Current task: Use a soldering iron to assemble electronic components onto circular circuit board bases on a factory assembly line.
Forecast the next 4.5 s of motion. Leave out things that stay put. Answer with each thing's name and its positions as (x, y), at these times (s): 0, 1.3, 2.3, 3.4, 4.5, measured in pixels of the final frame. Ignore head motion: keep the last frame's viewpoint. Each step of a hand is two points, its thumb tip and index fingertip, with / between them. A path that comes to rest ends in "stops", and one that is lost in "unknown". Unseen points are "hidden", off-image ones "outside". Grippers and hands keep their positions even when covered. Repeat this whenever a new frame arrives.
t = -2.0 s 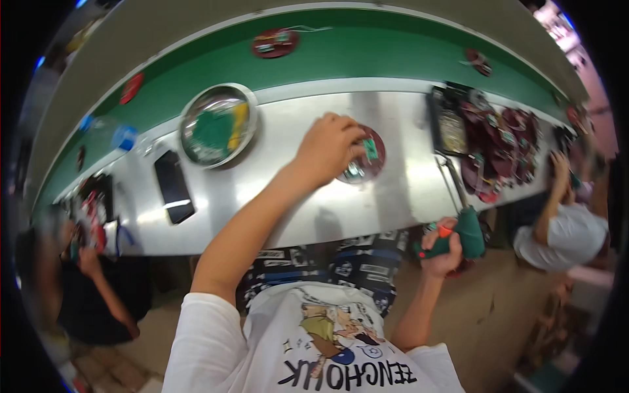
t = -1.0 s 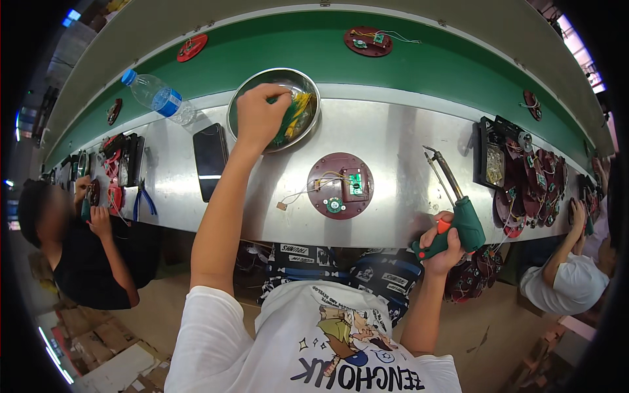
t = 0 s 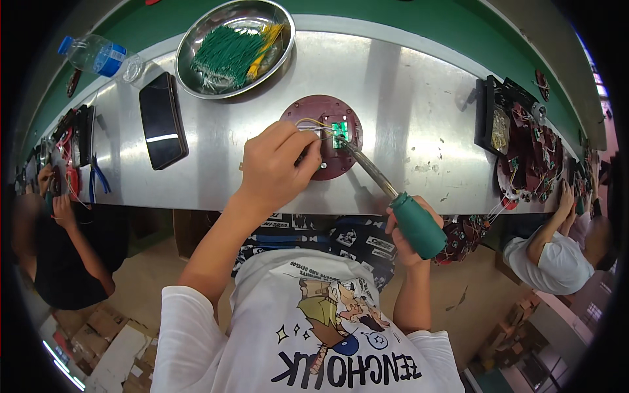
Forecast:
green soldering gun: (413, 220) (425, 217) (420, 218) (469, 208) (482, 197)
maroon circular circuit base: (322, 137) (322, 137) (322, 137) (335, 143) (534, 50)
short green wire: (326, 139) (312, 134) (330, 139) (333, 135) hidden
left hand: (313, 146)/(312, 139) (287, 124)/(289, 107) (318, 145)/(320, 137) (320, 150)/(324, 139) (324, 1)/outside
right hand: (389, 229)/(395, 206) (403, 223)/(401, 203) (397, 226)/(397, 212) (450, 219)/(442, 195) (472, 196)/(460, 181)

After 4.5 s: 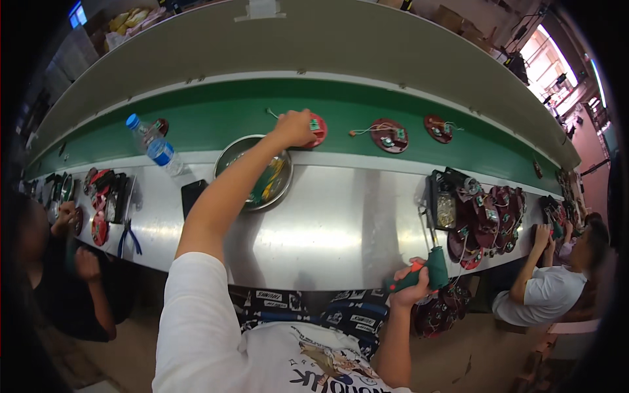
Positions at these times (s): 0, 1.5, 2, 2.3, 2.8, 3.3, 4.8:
green soldering gun: (436, 265) (436, 265) (437, 264) (435, 262) (431, 261) (417, 272) (385, 284)
red circular circuit base: (311, 130) (315, 231) stops
short green wire: hidden hidden (256, 161) (254, 165) (259, 169) (281, 198) (318, 233)
left hand: (310, 135)/(303, 116) (258, 165)/(257, 164) (254, 162)/(254, 159) (252, 166)/(255, 158) (258, 172)/(258, 169) (281, 203)/(280, 199) (313, 238)/(311, 235)
right hand: (427, 266)/(417, 259) (427, 268)/(415, 261) (428, 268)/(416, 260) (426, 267)/(414, 259) (422, 268)/(410, 261) (402, 282)/(395, 269) (368, 293)/(368, 279)

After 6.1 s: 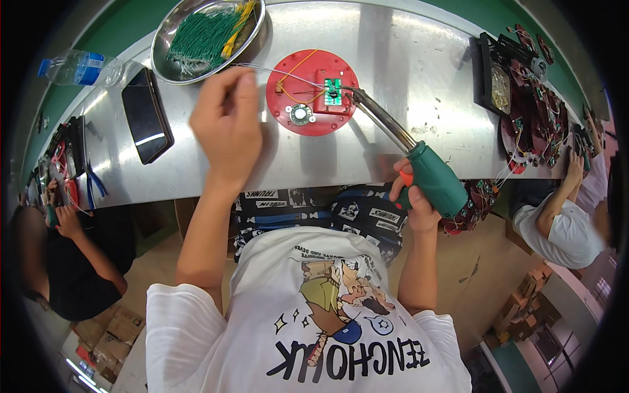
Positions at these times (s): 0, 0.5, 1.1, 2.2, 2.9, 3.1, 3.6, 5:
green soldering gun: (432, 175) (420, 181) (423, 177) (447, 170) (501, 167) (505, 164) (502, 162) (534, 139)
maroon circular circuit base: (100, 23) (100, 23) (100, 23) (100, 23) outside outside (345, 78) outside
left hand: (251, 76)/(251, 74) (309, 104)/(308, 99) (310, 102)/(310, 96) (285, 93)/(269, 73) outside outside (342, 100)/(337, 51) (238, 207)/(226, 201)
right hand: (412, 189)/(405, 162) (396, 189)/(397, 167) (401, 193)/(396, 165) (427, 183)/(418, 159) (492, 166)/(479, 148) (493, 160)/(481, 144) (492, 159)/(478, 143) (533, 138)/(520, 124)

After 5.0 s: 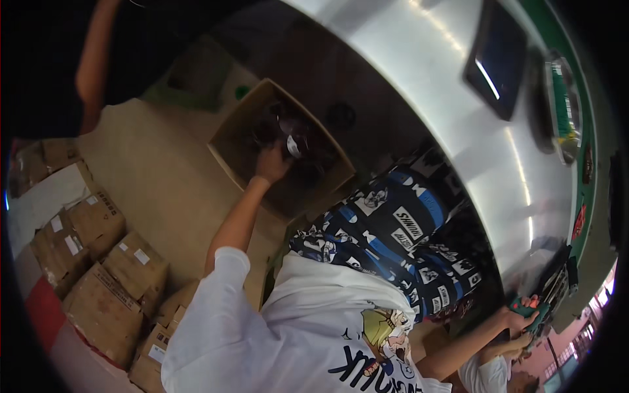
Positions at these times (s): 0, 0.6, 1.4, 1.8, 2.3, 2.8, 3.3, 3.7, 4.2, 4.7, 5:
green soldering gun: (536, 314) (539, 310) (534, 312) (529, 313) (525, 304) (517, 308) (512, 315) (520, 317) (522, 320) (516, 323) (514, 323)
stack of maroon circuit bases: (293, 142) (325, 151) (318, 150) (260, 142) (198, 33) (558, 233) (555, 245) (557, 235) (573, 245) (568, 238) (568, 238)
maroon circular circuit base: hidden hidden hidden hidden hidden hidden hidden hidden (586, 244) (533, 230) (530, 227)
left hand: (289, 157)/(281, 140) (338, 165)/(324, 137) (326, 162)/(319, 138) (269, 162)/(246, 137) (256, 144)/(86, 71) (565, 250)/(573, 219) (554, 260)/(576, 224) (560, 258)/(575, 225) (574, 271)/(591, 235) (489, 254)/(546, 223) (509, 243)/(531, 233)
right hand: (535, 314)/(536, 300) (541, 313)/(543, 300) (536, 307)/(535, 297) (530, 309)/(529, 298) (526, 299)/(525, 289) (521, 303)/(524, 291) (515, 308)/(517, 294) (522, 312)/(525, 294) (525, 317)/(528, 300) (518, 317)/(522, 301) (514, 316)/(519, 300)

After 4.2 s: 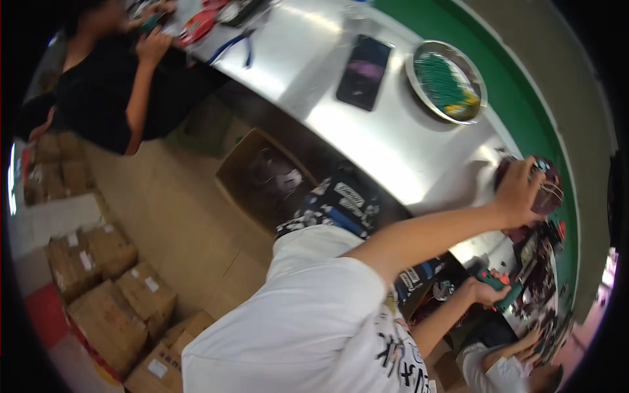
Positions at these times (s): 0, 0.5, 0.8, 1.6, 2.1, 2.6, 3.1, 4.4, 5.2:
green soldering gun: (507, 293) (497, 295) (496, 296) (499, 294) (499, 292) (499, 290) (485, 272) (475, 268) (472, 268)
stack of maroon circuit bases: (526, 195) (514, 190) stops
maroon circular circuit base: (536, 185) (446, 183) (445, 182) (451, 181) (450, 174) stops
short green wire: hidden hidden hidden hidden hidden (452, 86) (458, 169) (450, 178) (450, 178)
left hand: (539, 219)/(539, 176) (411, 212)/(457, 172) (431, 201)/(450, 187) (445, 172)/(461, 172) (453, 94)/(457, 91) (451, 85)/(449, 80) (454, 164)/(458, 160) (441, 178)/(447, 177) (444, 157)/(448, 153)
right hand: (509, 289)/(507, 272) (497, 288)/(497, 271) (494, 289)/(495, 273) (498, 288)/(496, 272) (497, 286)/(496, 270) (497, 284)/(495, 268) (474, 272)/(476, 252) (459, 268)/(460, 251) (460, 268)/(460, 247)

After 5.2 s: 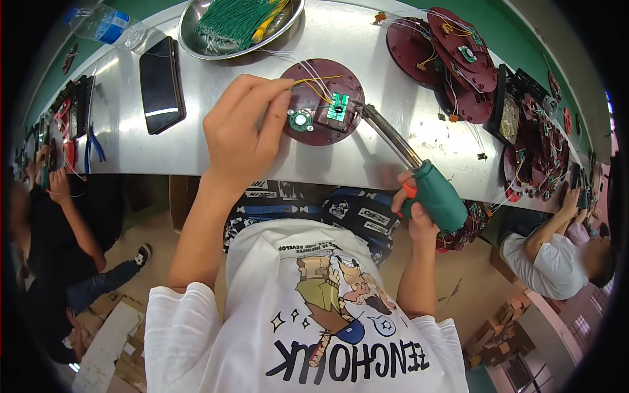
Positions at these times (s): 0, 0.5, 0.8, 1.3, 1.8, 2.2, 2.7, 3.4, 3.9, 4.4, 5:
green soldering gun: (436, 193) (420, 194) (423, 193) (434, 192) (486, 192) (492, 188) (489, 184) (495, 179) (493, 175) (420, 191) (425, 189)
maroon circular circuit base: (320, 101) (320, 101) (320, 101) (320, 101) (328, 99) outside stops
maroon circular circuit base: hidden hidden hidden hidden hidden hidden outside (330, 95) (320, 99) stops
left hand: (284, 93)/(285, 84) (312, 113)/(315, 106) (313, 114)/(316, 106) (314, 116)/(317, 108) (328, 132)/(339, 85) outside outside (305, 83)/(320, 41) (317, 105)/(324, 93) (323, 109)/(323, 103) (322, 111)/(324, 103)
right hand: (414, 204)/(409, 171) (398, 205)/(399, 177) (400, 205)/(400, 182) (410, 202)/(405, 173) (468, 198)/(459, 173) (484, 187)/(473, 170) (479, 183)/(472, 165) (486, 179)/(473, 161) (482, 178)/(471, 160) (396, 198)/(399, 177) (397, 196)/(397, 178)

